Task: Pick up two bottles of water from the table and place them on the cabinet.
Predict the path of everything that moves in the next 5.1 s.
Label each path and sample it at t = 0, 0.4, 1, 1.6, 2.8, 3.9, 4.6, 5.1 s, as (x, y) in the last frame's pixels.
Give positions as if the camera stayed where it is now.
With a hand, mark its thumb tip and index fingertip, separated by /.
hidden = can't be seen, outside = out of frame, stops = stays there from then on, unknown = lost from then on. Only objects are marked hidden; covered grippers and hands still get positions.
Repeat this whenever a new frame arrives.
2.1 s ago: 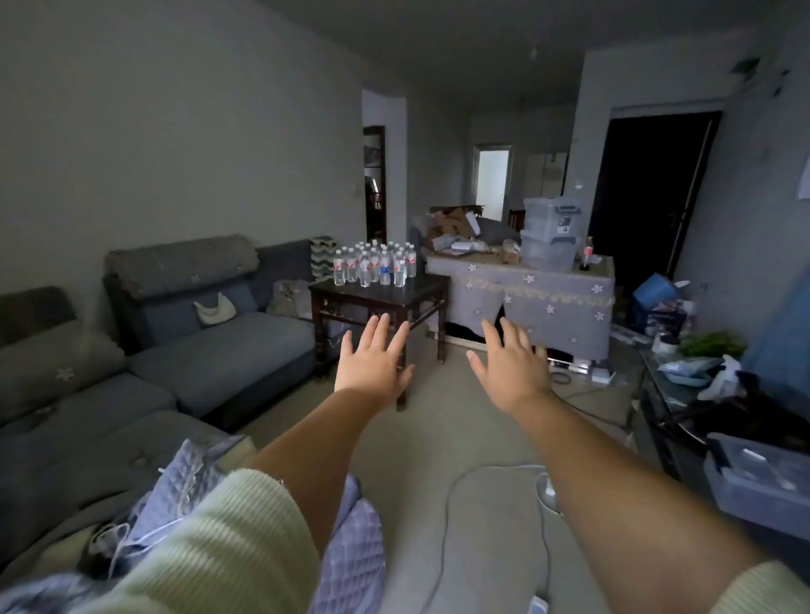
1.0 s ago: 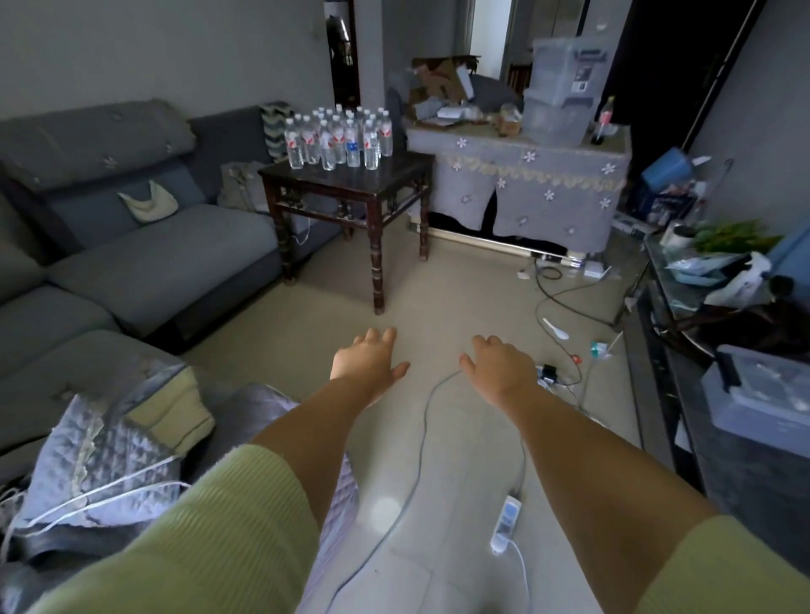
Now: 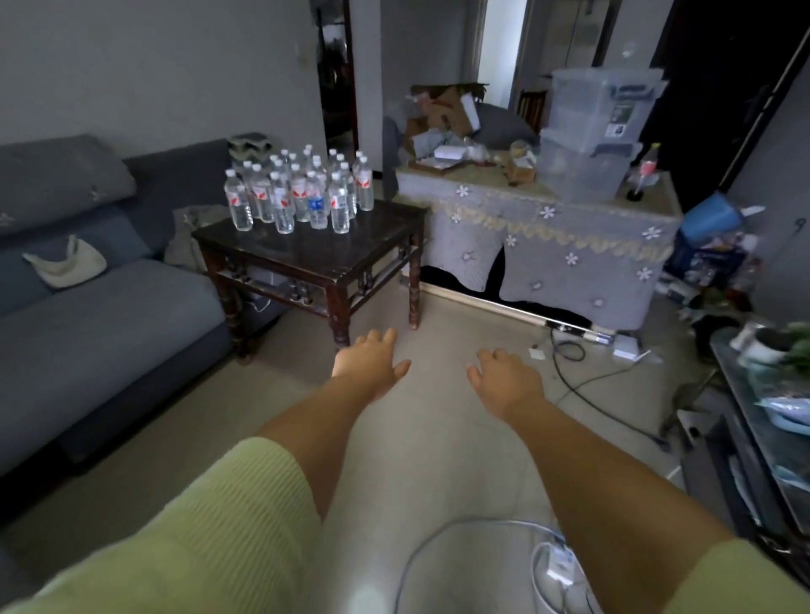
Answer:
clear water bottle with red and white label: (339, 205) (339, 205) (339, 205) (339, 205) (339, 203) (430, 181) (571, 199) (679, 241)
clear water bottle with red and white label: (348, 191) (348, 191) (348, 191) (348, 191) (351, 192) (472, 181) (620, 216) (715, 272)
left hand: (407, 359)/(390, 330) (451, 273)/(434, 255) (434, 223)/(420, 214) (371, 205)/(356, 202) (348, 202)/(334, 204) (438, 183)/(428, 185) (579, 203)/(574, 203) (681, 247)/(689, 248)
right hand: (472, 362)/(482, 356) (498, 274)/(505, 273) (468, 221)/(472, 221) (403, 191)/(404, 192) (347, 197)/(347, 190) (463, 184)/(472, 180) (610, 214)/(630, 215) (707, 264)/(728, 278)

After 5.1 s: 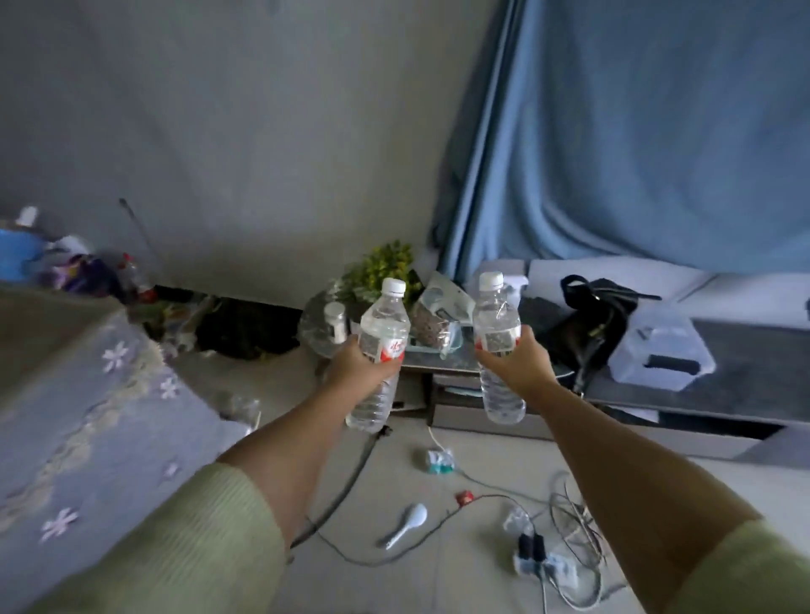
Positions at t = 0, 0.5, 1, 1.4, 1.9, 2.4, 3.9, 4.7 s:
clear water bottle with red and white label: (380, 356) (558, 341) outside outside outside outside outside outside
clear water bottle with red and white label: (499, 348) (698, 401) outside outside outside outside outside outside
left hand: (404, 360)/(379, 347) (577, 355)/(551, 329) outside outside outside outside outside outside
right hand: (474, 349)/(503, 338) (660, 389)/(705, 398) outside outside outside outside outside outside

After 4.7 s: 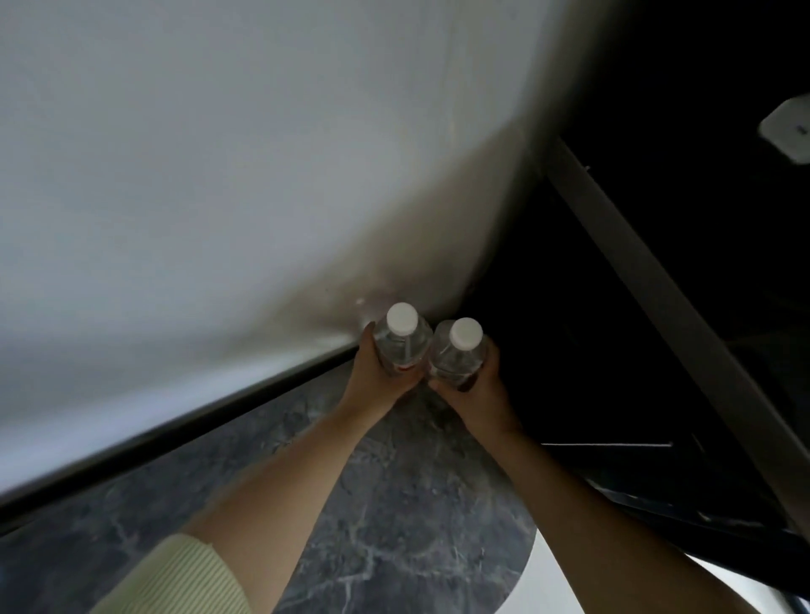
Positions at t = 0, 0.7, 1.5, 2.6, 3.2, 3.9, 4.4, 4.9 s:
clear water bottle with red and white label: (401, 344) (404, 366) (404, 366) hidden hidden hidden hidden hidden
clear water bottle with red and white label: (456, 357) (458, 379) (458, 379) hidden hidden hidden hidden hidden
left hand: (427, 373)/(394, 328) (409, 230)/(356, 131) unknown
right hand: (428, 385)/(475, 336) (483, 291)/(540, 176) unknown

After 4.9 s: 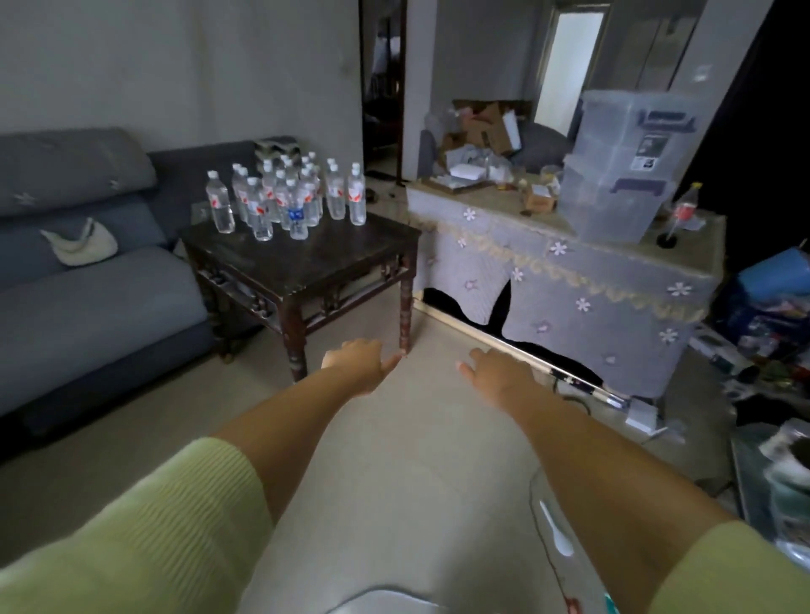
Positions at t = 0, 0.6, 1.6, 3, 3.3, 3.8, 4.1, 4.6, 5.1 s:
clear water bottle with red and white label: (258, 211) (258, 211) (258, 211) (294, 220) (335, 217) (436, 231) (520, 260) (622, 336) (672, 443)
water bottle with blue label: (296, 213) (296, 213) (296, 213) (335, 220) (377, 223) (479, 250) (563, 299) (633, 401) (600, 495)
left hand: (398, 353)/(377, 349) (381, 253)/(365, 259) (275, 216)/(264, 221) (304, 220)/(292, 223) (344, 218)/(337, 220) (443, 237)/(444, 236) (522, 268)/(526, 266) (617, 344)/(635, 350) (650, 445)/(696, 470)
right hand: (460, 359)/(475, 359) (429, 248)/(439, 250) (309, 211)/(318, 212) (328, 223)/(333, 224) (366, 226)/(376, 225) (465, 252)/(474, 254) (546, 297)/(558, 307) (617, 392)/(627, 408) (599, 480)/(602, 503)

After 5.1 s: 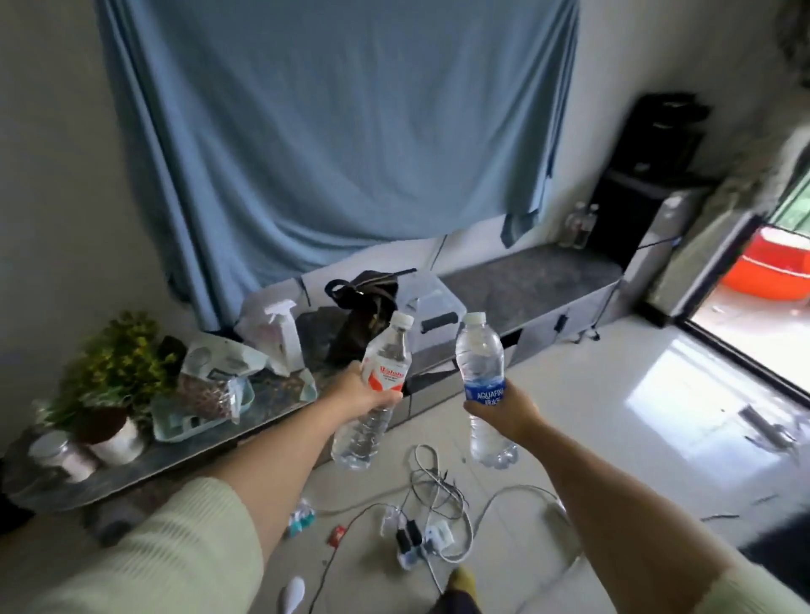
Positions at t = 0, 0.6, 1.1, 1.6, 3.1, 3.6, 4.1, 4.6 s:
clear water bottle with red and white label: (377, 390) (576, 316) (641, 286) (631, 233) (579, 218) (566, 227) (568, 227) (581, 218)
water bottle with blue label: (485, 390) (663, 352) (703, 307) (699, 253) (626, 223) (607, 236) (605, 236) (615, 208)
left hand: (403, 395)/(375, 377) (590, 330)/(579, 320) (655, 300)/(643, 295) (641, 245)/(633, 242) (587, 223)/(574, 223) (575, 231)/(560, 230) (578, 233)/(561, 228) (594, 193)/(578, 188)
right hand: (463, 407)/(476, 395) (638, 364)/(648, 354) (679, 315)/(690, 311) (679, 259)/(688, 262) (619, 230)/(623, 228) (597, 239)/(607, 240) (599, 240)/(609, 240) (613, 199)/(622, 196)

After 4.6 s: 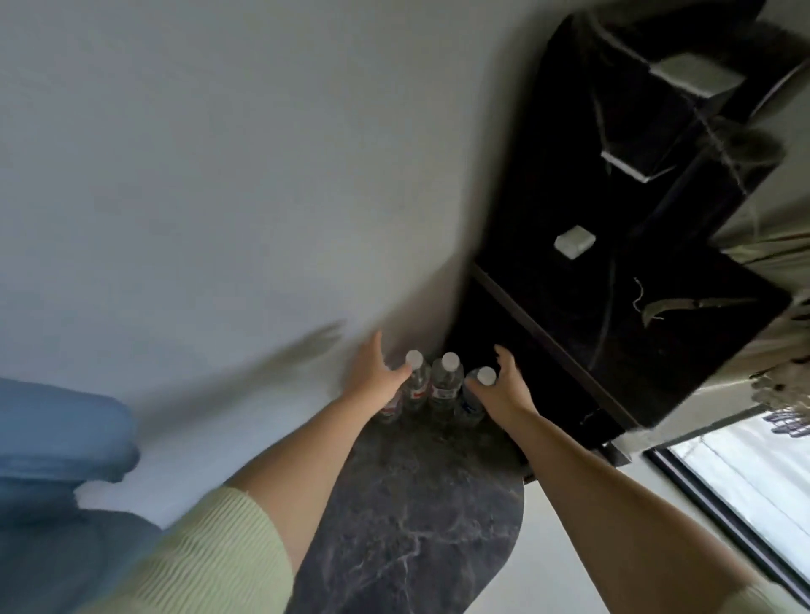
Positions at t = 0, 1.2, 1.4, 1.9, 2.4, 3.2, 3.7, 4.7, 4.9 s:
left hand: (412, 360)/(376, 326) (244, 484)/(195, 471) outside unknown
right hand: (466, 374)/(498, 342) (316, 407)/(305, 368) outside/(150, 560) unknown

